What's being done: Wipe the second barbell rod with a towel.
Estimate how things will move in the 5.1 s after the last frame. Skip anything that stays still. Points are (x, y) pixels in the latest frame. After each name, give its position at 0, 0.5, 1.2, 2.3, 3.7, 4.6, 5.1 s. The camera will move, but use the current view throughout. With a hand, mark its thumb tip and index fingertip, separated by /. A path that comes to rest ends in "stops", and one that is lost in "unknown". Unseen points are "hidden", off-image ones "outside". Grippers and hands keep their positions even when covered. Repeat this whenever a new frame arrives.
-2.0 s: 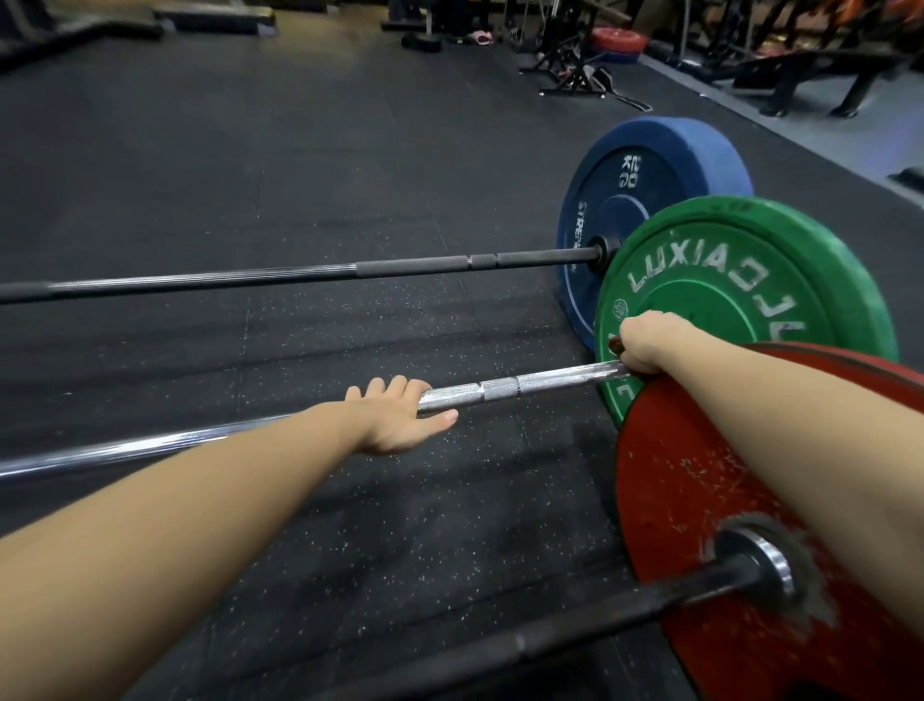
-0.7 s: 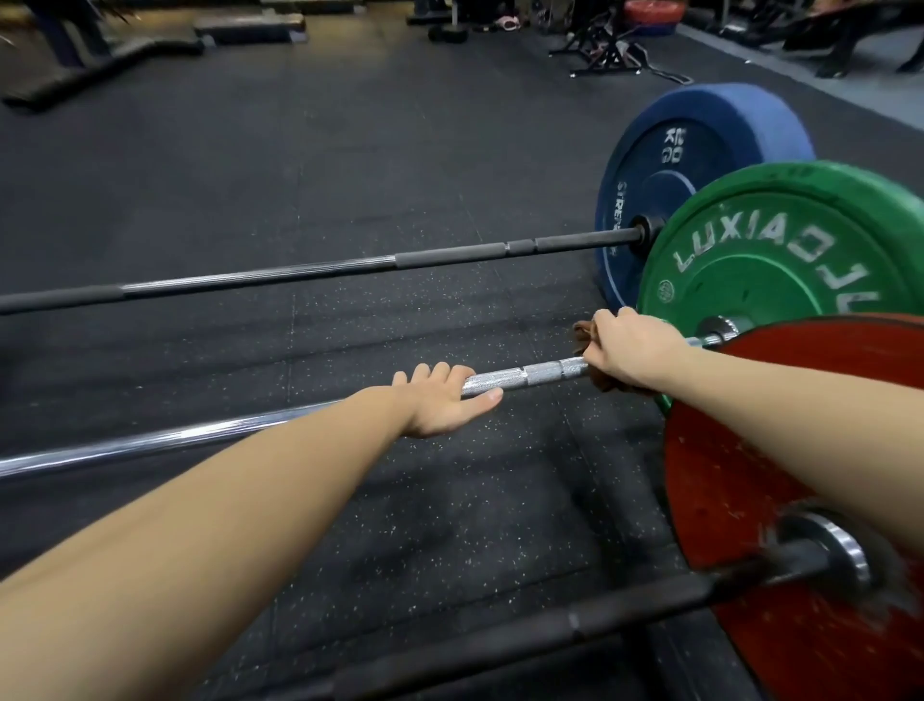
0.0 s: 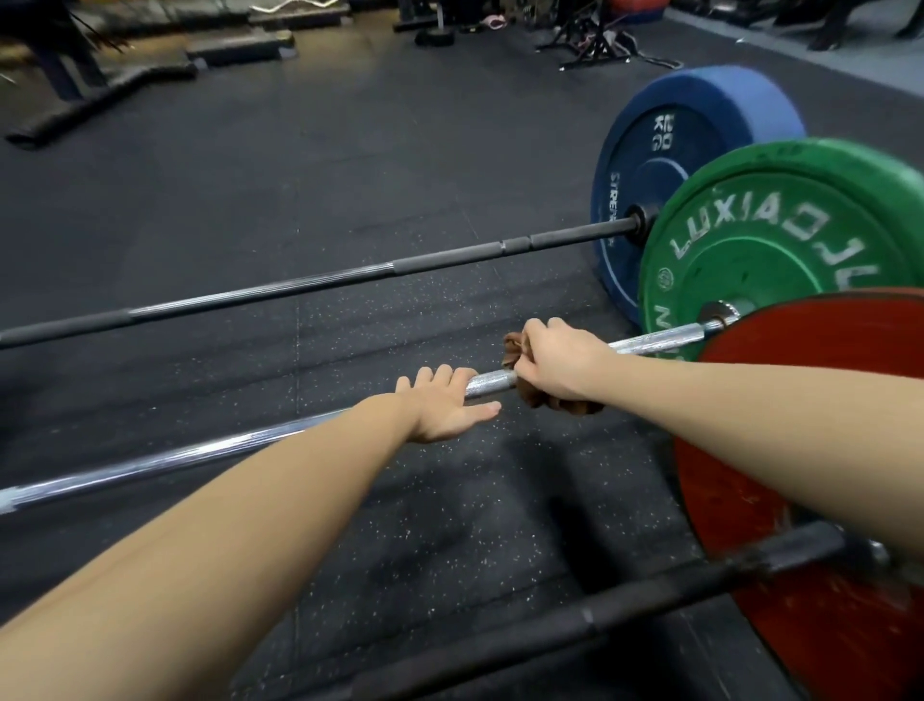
brown towel: (528, 376) (618, 339) (561, 364) (563, 364) (503, 381) (509, 386) (393, 412)
left hand: (496, 402)/(471, 373) (500, 410)/(474, 374) (482, 441)/(472, 373) (488, 438)/(472, 375) (394, 456)/(381, 403) (381, 450)/(374, 385) (319, 475)/(302, 410)
right hand: (520, 355)/(537, 344) (612, 320)/(629, 316) (555, 344)/(568, 333) (553, 336)/(561, 334) (495, 358)/(507, 350) (503, 360)/(515, 354) (383, 393)/(396, 378)

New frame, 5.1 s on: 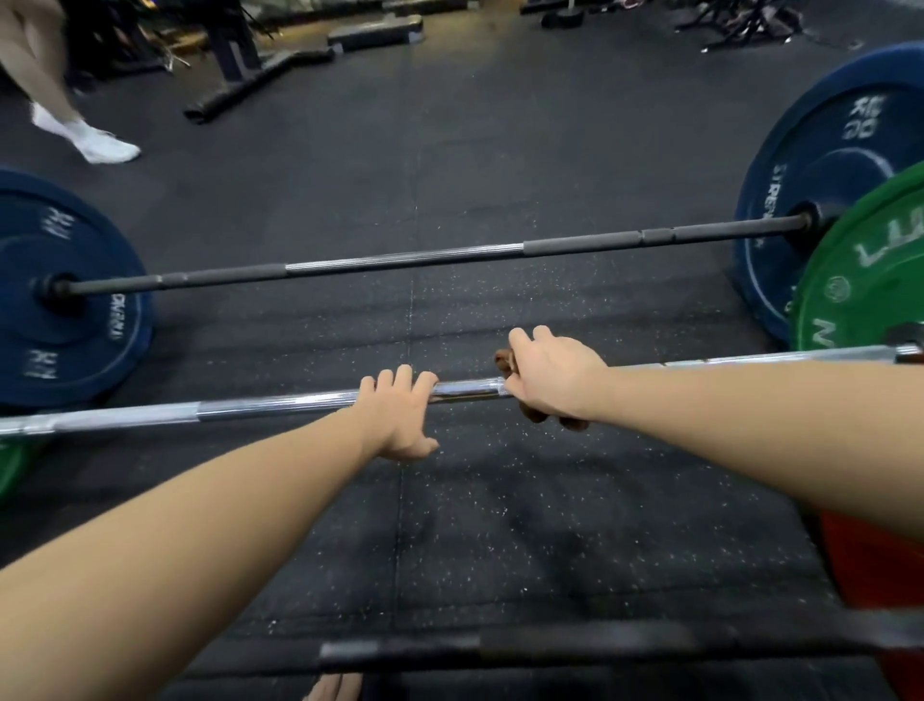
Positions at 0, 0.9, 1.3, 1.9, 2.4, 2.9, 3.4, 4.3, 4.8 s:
brown towel: (521, 390) (512, 390) (581, 391) (471, 400) (464, 398) (460, 398) (430, 400) (393, 407) (392, 412)
left hand: (440, 439)/(429, 376) (435, 440)/(430, 376) (436, 437)/(430, 379) (436, 438)/(428, 376) (382, 412)/(364, 392) (385, 406)/(365, 387) (381, 426)/(364, 382) (360, 439)/(353, 383) (340, 409)/(332, 380)
right hand: (515, 370)/(528, 357) (508, 368)/(521, 357) (579, 363)/(585, 351) (461, 372)/(475, 362) (454, 372)/(465, 361) (461, 398)/(471, 378) (421, 384)/(433, 366) (375, 384)/(390, 370) (377, 380)/(399, 372)

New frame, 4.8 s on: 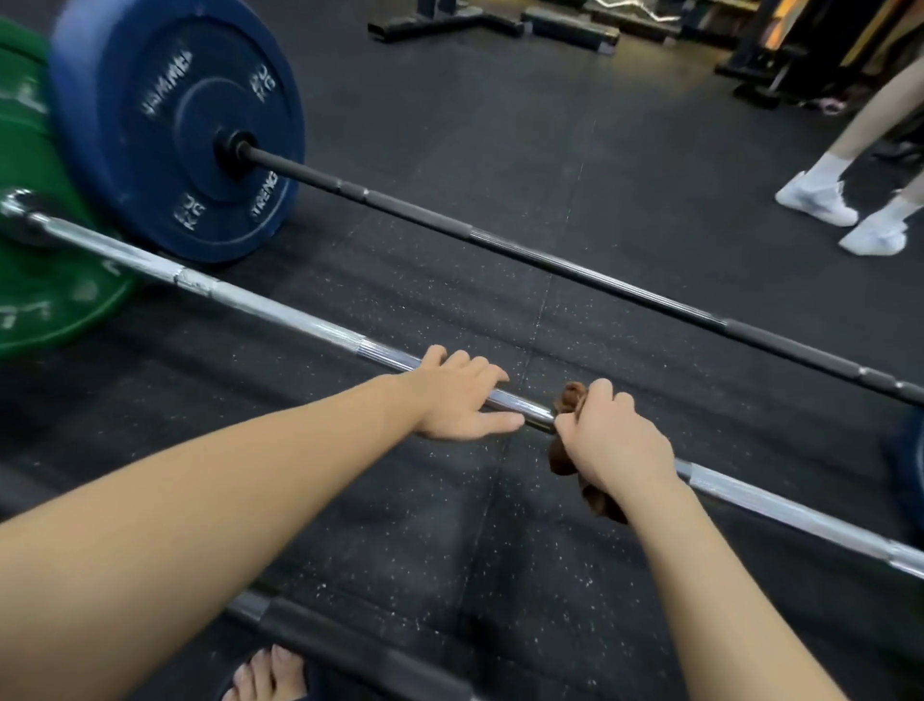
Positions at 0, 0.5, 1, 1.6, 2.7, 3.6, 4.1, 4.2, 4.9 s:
brown towel: (569, 445) (501, 410) (512, 421) (541, 419) (474, 404) (394, 367) (421, 383) (376, 364) (355, 364)
left hand: (518, 417)/(499, 374) (482, 410)/(462, 397) (491, 380)/(493, 377) (549, 351)/(542, 338) (485, 361)/(471, 361) (401, 326)/(386, 331) (429, 333)/(421, 338) (383, 316)/(378, 321) (368, 320)/(355, 321)
right hand: (569, 405)/(592, 407) (496, 373)/(519, 368) (513, 382)/(536, 372) (545, 406)/(529, 353) (581, 402)/(577, 422) (577, 401)/(580, 437) (579, 408)/(582, 436) (578, 406)/(582, 437) (438, 367)/(429, 361)

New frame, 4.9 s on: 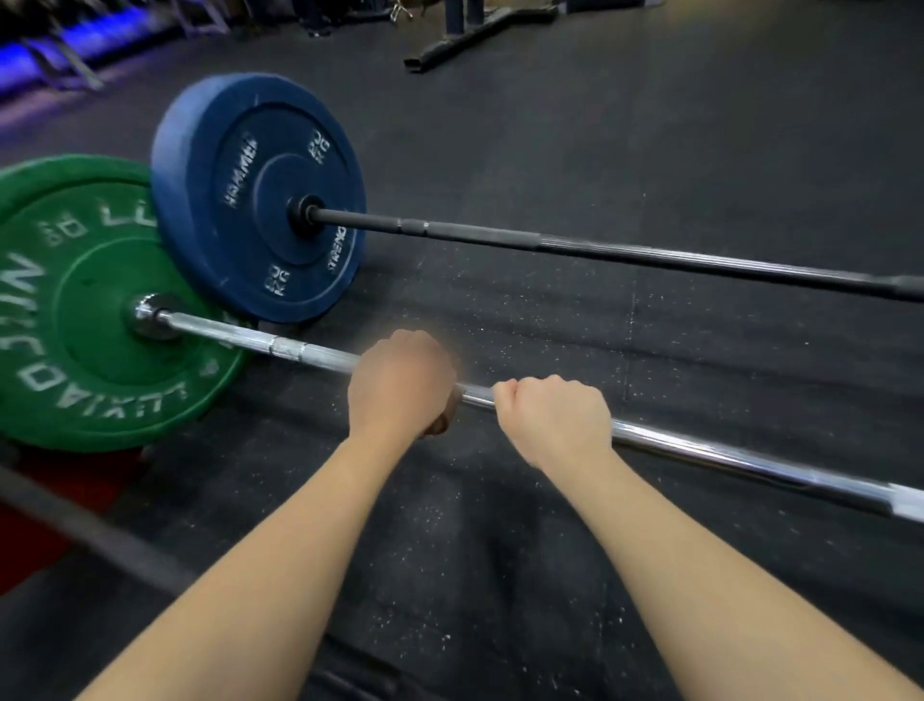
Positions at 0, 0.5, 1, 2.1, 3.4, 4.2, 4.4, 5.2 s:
brown towel: (442, 408) (401, 373) (357, 365) (363, 347) (333, 333) (324, 331) (315, 355) (283, 330)
left hand: (447, 361)/(435, 363) (406, 349)/(407, 349) (361, 332)/(362, 335) (371, 340)/(374, 348) (342, 315)/(339, 341) (333, 323)/(319, 340) (319, 328)/(310, 334) (300, 317)/(294, 324)
right hand: (529, 399)/(518, 393) (532, 392)/(525, 416) (528, 385)/(524, 416) (537, 396)/(520, 390) (416, 367)/(408, 373) (420, 366)/(410, 377) (411, 355)/(419, 382) (420, 354)/(419, 376)

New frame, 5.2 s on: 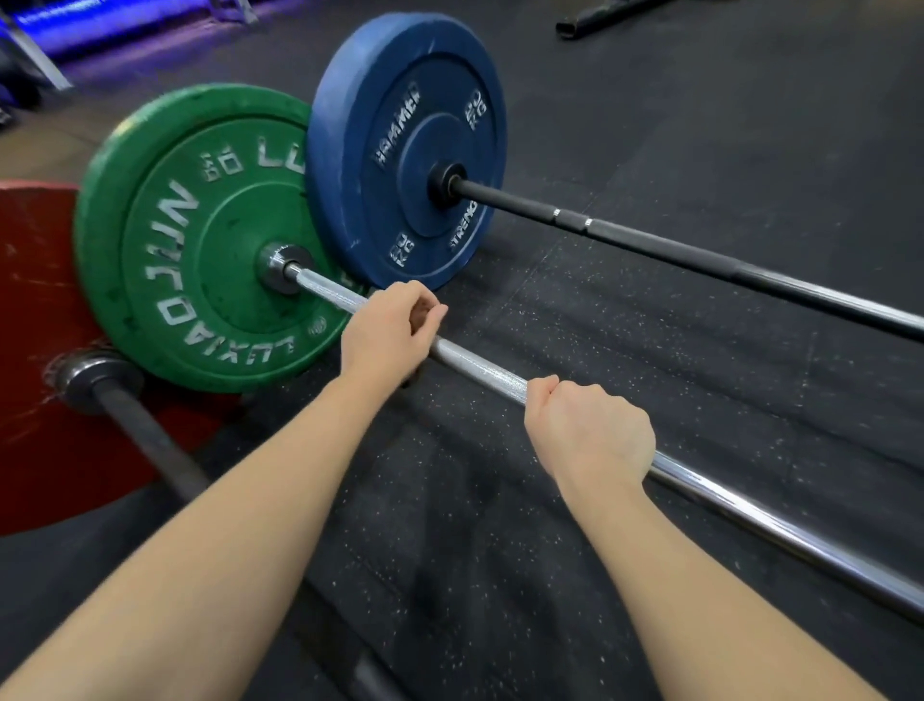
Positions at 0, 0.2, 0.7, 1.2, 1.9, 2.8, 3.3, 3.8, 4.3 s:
brown towel: (419, 318) (376, 305) (425, 328) (390, 311) (373, 296) (348, 299) (320, 304) (365, 337) (326, 303)
left hand: (440, 308)/(431, 314) (391, 279)/(389, 275) (426, 308)/(430, 283) (393, 287)/(401, 272) (376, 284)/(385, 271) (352, 282)/(363, 266) (317, 269)/(326, 255) (363, 298)/(373, 279) (316, 266)/(329, 257)
right hand: (578, 387)/(564, 409) (580, 387)/(563, 408) (573, 377)/(565, 420) (572, 383)/(563, 410) (567, 377)/(567, 428) stops

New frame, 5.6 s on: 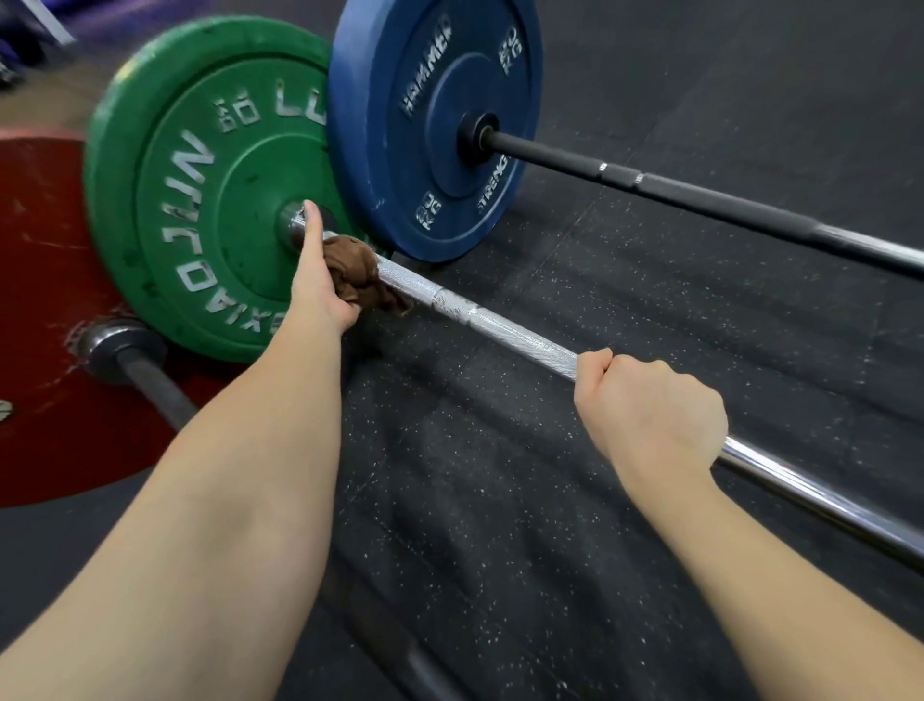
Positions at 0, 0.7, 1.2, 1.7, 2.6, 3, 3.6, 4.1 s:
brown towel: (357, 275) (374, 297) (360, 282) (354, 275) (349, 268) (405, 310) (395, 300) (397, 306)
left hand: (312, 197)/(334, 254) (319, 231)/(361, 248) (328, 211)/(337, 256) (305, 189)/(328, 242) (327, 200)/(328, 242) (377, 237)/(394, 259) (369, 228)/(383, 254) (379, 245)/(395, 261)

